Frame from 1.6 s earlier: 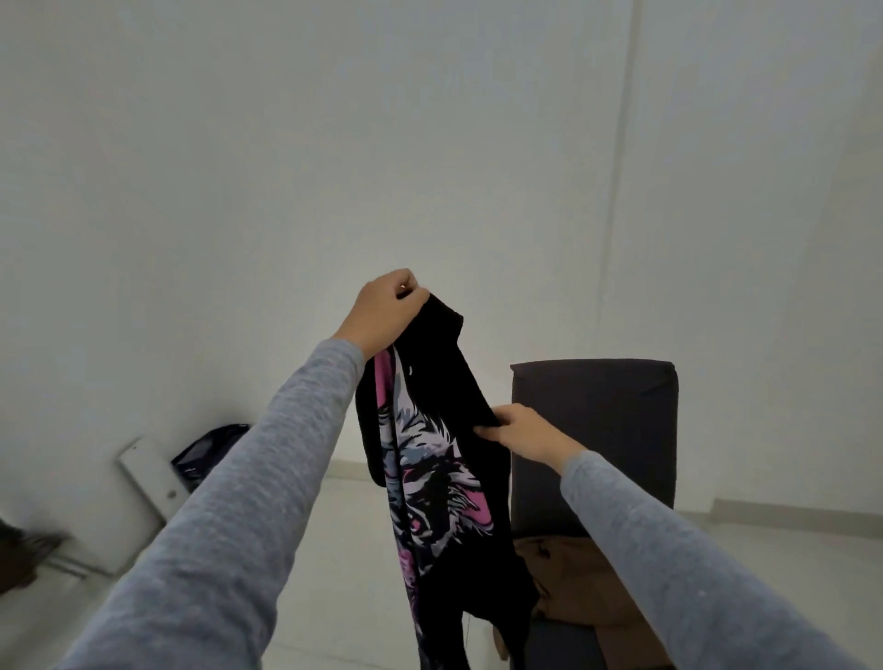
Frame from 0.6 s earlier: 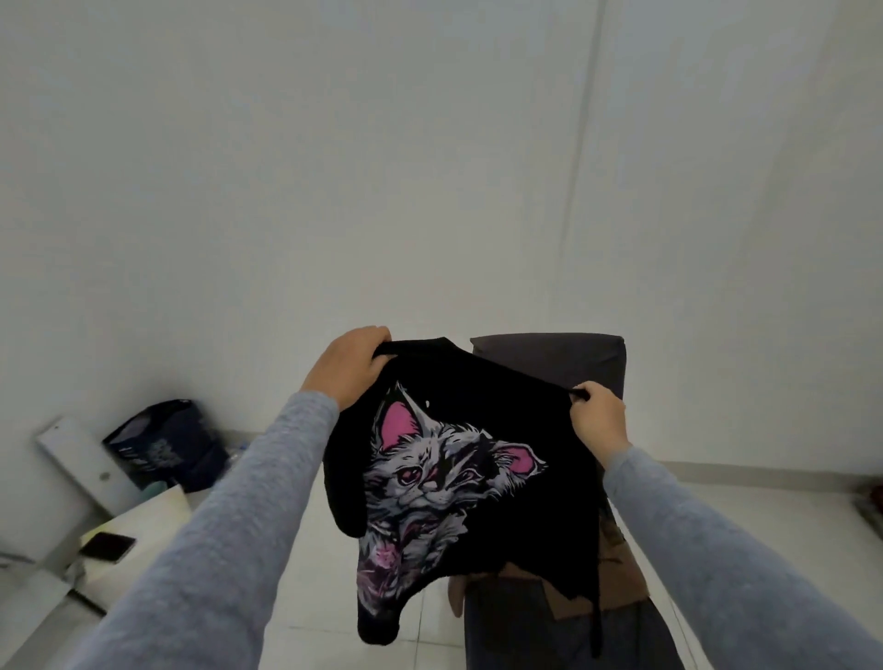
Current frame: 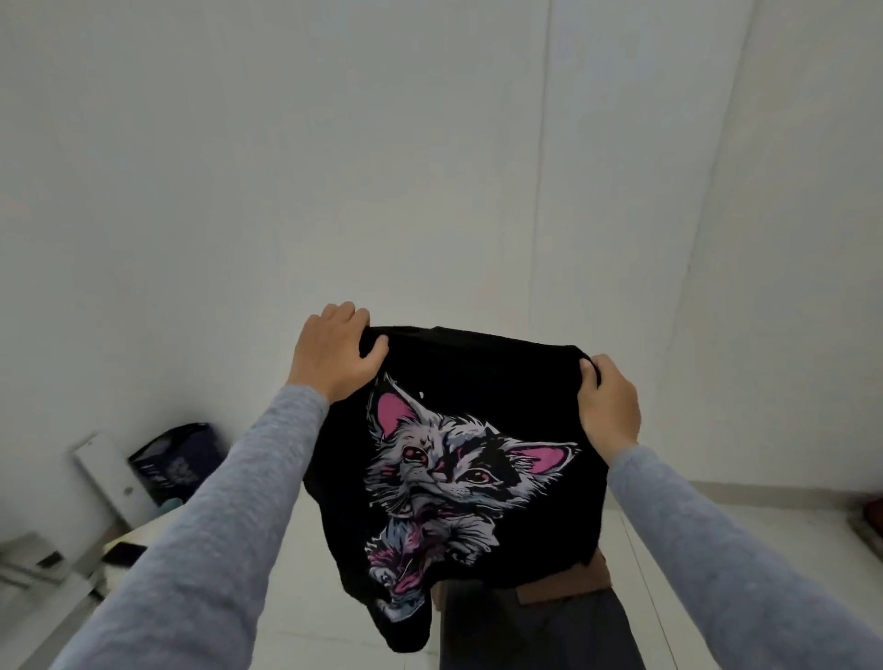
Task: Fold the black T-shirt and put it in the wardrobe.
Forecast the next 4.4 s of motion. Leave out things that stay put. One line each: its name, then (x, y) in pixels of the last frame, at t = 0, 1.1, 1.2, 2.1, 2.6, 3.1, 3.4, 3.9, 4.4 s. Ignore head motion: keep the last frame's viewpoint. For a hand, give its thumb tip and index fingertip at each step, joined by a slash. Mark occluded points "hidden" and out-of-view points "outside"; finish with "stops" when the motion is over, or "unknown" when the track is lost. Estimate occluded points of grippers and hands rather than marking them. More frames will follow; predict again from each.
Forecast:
black cat-print T-shirt: (448, 483) outside outside outside outside (530, 565) (526, 570) (525, 577) (526, 584)
left hand: (380, 336)/(358, 340) (413, 563)/(408, 564) (420, 590)/(418, 595) outside (435, 562)/(429, 571) (442, 497)/(443, 502) (448, 498)/(450, 503) (454, 504)/(457, 506) (456, 515)/(450, 507)
right hand: (589, 360)/(582, 380) (779, 668)/(761, 658) outside/(765, 667) outside (662, 548)/(659, 553) (594, 479)/(592, 485) (581, 490)/(580, 497) (576, 501)/(577, 506) (572, 505)/(577, 505)

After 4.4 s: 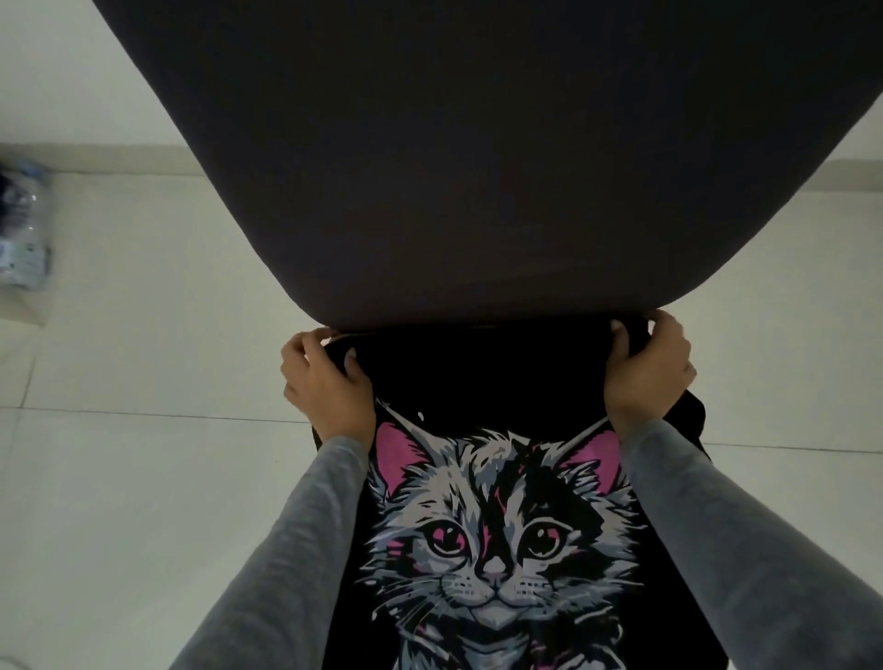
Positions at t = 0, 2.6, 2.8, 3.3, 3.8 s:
black cat-print T-shirt: (494, 546) (476, 528) (476, 524) (453, 540) (450, 570)
left hand: (345, 359)/(330, 341) (329, 395)/(333, 375) (311, 415)/(324, 402) (301, 428)/(305, 427) (348, 403)/(373, 412)
right hand: (629, 324)/(639, 318) outside outside/(332, 664) outside outside

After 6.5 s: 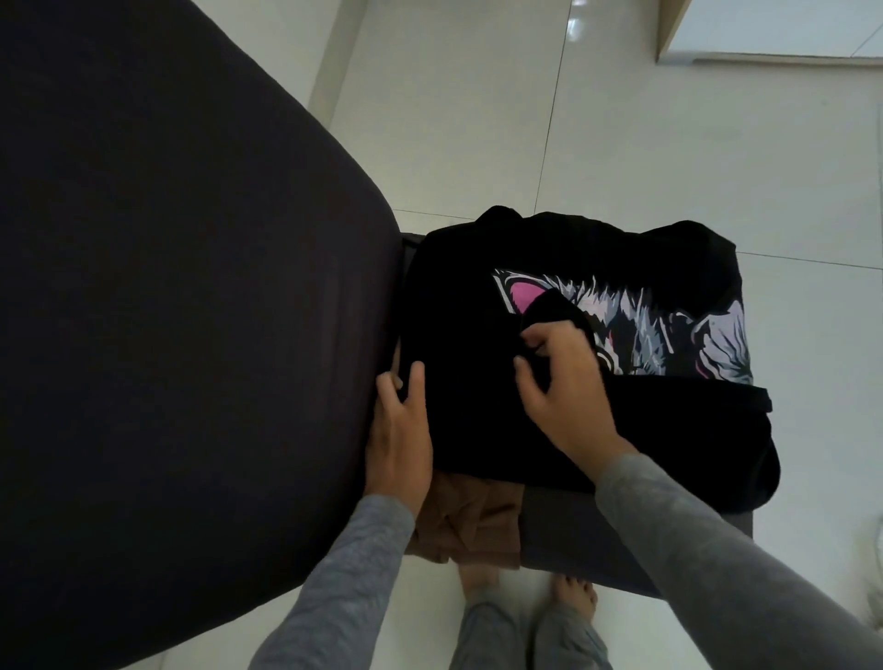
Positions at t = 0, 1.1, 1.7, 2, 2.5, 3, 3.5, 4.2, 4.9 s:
black cat-print T-shirt: (586, 352) (563, 362) (575, 355) (577, 362) (575, 366) (576, 362) (582, 365) (570, 373) (572, 374)
left hand: (404, 413)/(409, 357) (492, 275)/(473, 282) (432, 392)/(450, 390) (440, 386)/(452, 406) (541, 374)/(532, 352) (527, 358)/(522, 358) (565, 359)/(543, 352) (721, 386)/(715, 382) (726, 391)/(715, 383)
right hand: (520, 360)/(523, 336) (549, 309)/(559, 300) (574, 400)/(561, 380) (598, 447)/(566, 439) (754, 429)/(741, 378) (764, 407)/(759, 402) (799, 410)/(798, 394) (781, 426)/(772, 429) (757, 409)/(744, 402)

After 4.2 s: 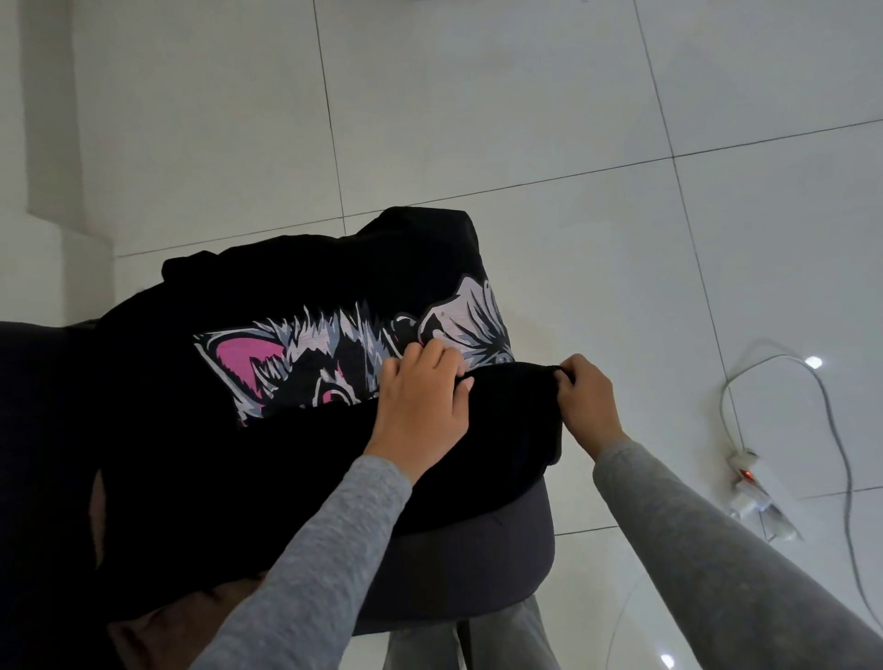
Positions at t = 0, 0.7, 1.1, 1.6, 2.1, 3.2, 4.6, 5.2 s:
black cat-print T-shirt: (324, 414) (320, 419) (321, 416) (334, 402) (333, 382) (290, 396) (321, 431) (323, 429)
left hand: (465, 378)/(457, 377) (471, 382)/(456, 380) (465, 358)/(460, 365) (349, 255)/(340, 231) (351, 233)/(365, 214) (171, 210)/(154, 225) (159, 456)/(126, 452) (167, 386)/(174, 398)
right hand: (564, 377)/(556, 382) (535, 371)/(522, 367) (540, 350)/(531, 355) (403, 247)/(399, 213) (381, 211)/(376, 212) (464, 236)/(462, 238) (495, 362)/(503, 345) (467, 355)/(491, 333)

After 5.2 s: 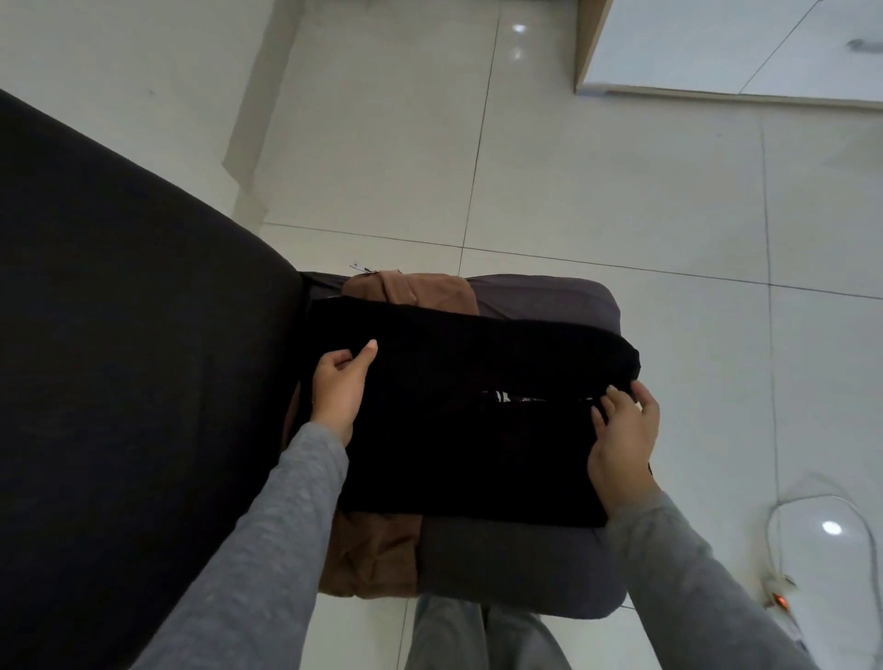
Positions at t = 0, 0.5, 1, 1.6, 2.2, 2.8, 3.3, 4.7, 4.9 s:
black cat-print T-shirt: (476, 414) (469, 416) (462, 417) (447, 415) (461, 425) stops
left hand: (375, 341)/(361, 352) (364, 344)/(348, 352) (358, 345)/(365, 348) (326, 342)/(345, 340) (344, 427)/(357, 421) (375, 504)/(376, 510) (343, 413)/(345, 407) (521, 432)/(522, 388) (551, 429)/(552, 392)
right hand: (610, 393)/(627, 382) (586, 368)/(601, 375) (528, 367)/(525, 364) (474, 361)/(481, 351) (434, 456)/(428, 452) (442, 516)/(440, 514) (458, 423)/(467, 428) (641, 407)/(618, 430) (627, 387)/(605, 403)

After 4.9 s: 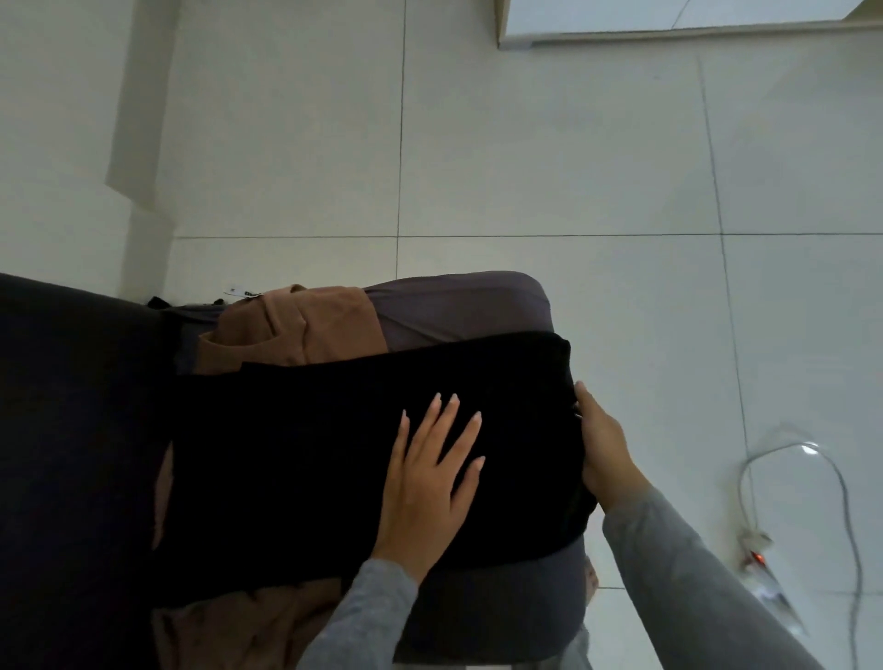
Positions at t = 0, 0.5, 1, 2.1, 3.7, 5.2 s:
black cat-print T-shirt: (375, 467) (390, 463) (403, 457) (409, 476) (397, 469) hidden
left hand: (478, 457)/(476, 412) (454, 439)/(466, 405) (463, 459)/(466, 430) (521, 427)/(512, 377) (571, 500)/(573, 454) unknown
right hand: (567, 386)/(547, 405) (599, 369)/(598, 367) (643, 408)/(650, 403) (550, 392)/(558, 356) (608, 433)/(600, 455) unknown

